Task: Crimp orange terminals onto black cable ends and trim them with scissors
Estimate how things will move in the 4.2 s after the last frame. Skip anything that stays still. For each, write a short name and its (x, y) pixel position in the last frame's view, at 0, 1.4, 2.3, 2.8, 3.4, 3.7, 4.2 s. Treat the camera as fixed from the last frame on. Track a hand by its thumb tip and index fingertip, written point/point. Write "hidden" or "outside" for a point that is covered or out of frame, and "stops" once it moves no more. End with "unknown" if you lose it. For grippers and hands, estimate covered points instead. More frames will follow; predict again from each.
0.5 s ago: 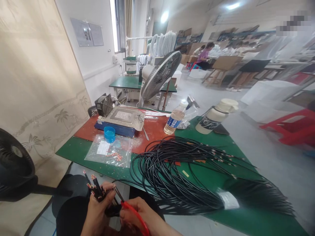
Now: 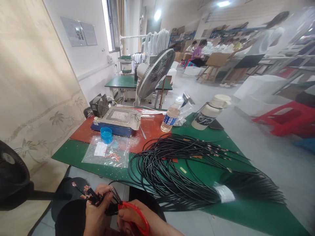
red-handled scissors: (128, 210) (127, 212) (126, 209) (125, 207) (124, 204) (130, 187) (131, 188)
bunch of black cables with stripped ends: (92, 196) (91, 199) (92, 201) (98, 195) (96, 195) (100, 197) (102, 197)
left hand: (112, 192)/(111, 192) (112, 192)/(111, 193) (110, 192)/(111, 194) (114, 190)/(114, 195) (113, 191)/(112, 193) (115, 192)/(116, 194) (119, 192)/(120, 194)
right hand: (118, 213)/(120, 228) (116, 217)/(124, 231) (116, 211)/(120, 229) (117, 209)/(121, 226) (118, 201)/(117, 221) (128, 178)/(124, 196) (118, 188)/(120, 192)

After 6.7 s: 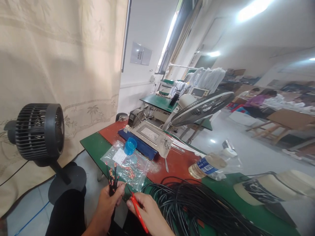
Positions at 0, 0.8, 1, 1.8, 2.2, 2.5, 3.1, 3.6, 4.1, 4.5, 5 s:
red-handled scissors: (136, 207) (143, 182) (140, 181) (135, 191) (137, 193) (138, 194) (138, 196) (138, 197) (139, 198) (140, 198) (140, 196)
bunch of black cables with stripped ends: (112, 184) (116, 176) (117, 180) (111, 190) (112, 191) stops
left hand: (125, 184)/(124, 191) (129, 180)/(129, 179) (129, 186)/(128, 187) (126, 198)/(123, 204) (126, 198)/(126, 203) (126, 195)/(125, 200) (126, 197)/(125, 203) (127, 198)/(126, 202) (125, 196)/(123, 206) (127, 196)/(126, 204) (128, 198)/(126, 205)
right hand: (128, 202)/(136, 212) (134, 176)/(134, 187) (132, 174)/(131, 182) (128, 188)/(123, 191) (132, 187)/(125, 190) (129, 192)/(125, 189) (132, 191)/(125, 189) (133, 192)/(126, 190) (132, 194)/(126, 191) (133, 193)/(126, 192) (134, 189)/(126, 193)

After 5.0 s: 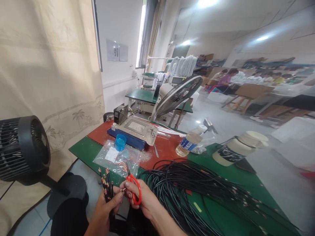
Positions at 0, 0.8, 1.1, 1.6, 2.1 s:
red-handled scissors: (132, 185) (133, 186) (134, 184) (135, 183) (121, 205)
left hand: (122, 190)/(121, 197) (124, 196)/(123, 199) (123, 196)/(123, 197) (124, 195)/(123, 197) (116, 186)/(118, 185)
right hand: (125, 181)/(119, 186) (125, 188)/(122, 189) (125, 189)/(123, 188) (126, 187)/(124, 185) (120, 203)/(115, 200)

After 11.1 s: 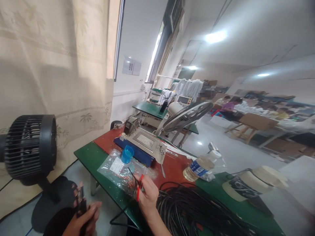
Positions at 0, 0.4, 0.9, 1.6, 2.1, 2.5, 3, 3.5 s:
red-handled scissors: (139, 185) outside outside outside outside outside outside outside
bunch of black cables with stripped ends: (80, 203) (100, 204) (102, 208) (105, 208) (105, 209) (104, 208) (106, 208) (107, 209)
left hand: (97, 204)/(97, 205) (118, 207)/(118, 205) (122, 214)/(118, 215) (124, 216)/(114, 222) (124, 213)/(116, 222) (121, 210)/(114, 224) (123, 217)/(116, 221) (125, 219)/(118, 220)
right hand: (138, 181)/(133, 179) outside/(116, 232) (121, 235)/outside outside outside outside (126, 234)/outside (127, 231)/outside

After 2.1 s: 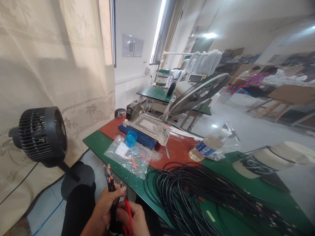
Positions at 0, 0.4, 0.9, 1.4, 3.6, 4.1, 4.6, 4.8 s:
red-handled scissors: (128, 210) (129, 209) (134, 210) (135, 210) (206, 206) (136, 190) (141, 188) (138, 198)
left hand: (127, 186)/(120, 193) (124, 184)/(119, 194) (126, 189)/(121, 192) (128, 190)/(122, 191) (123, 184)/(123, 183) (125, 191)/(123, 200) (127, 183)/(125, 192) (125, 177)/(125, 182)
right hand: (117, 208)/(115, 213) (123, 206)/(119, 214) (128, 201)/(123, 219) (129, 199)/(123, 218) (198, 192)/(199, 192) (124, 190)/(124, 192) (132, 183)/(134, 189) (131, 196)/(136, 200)

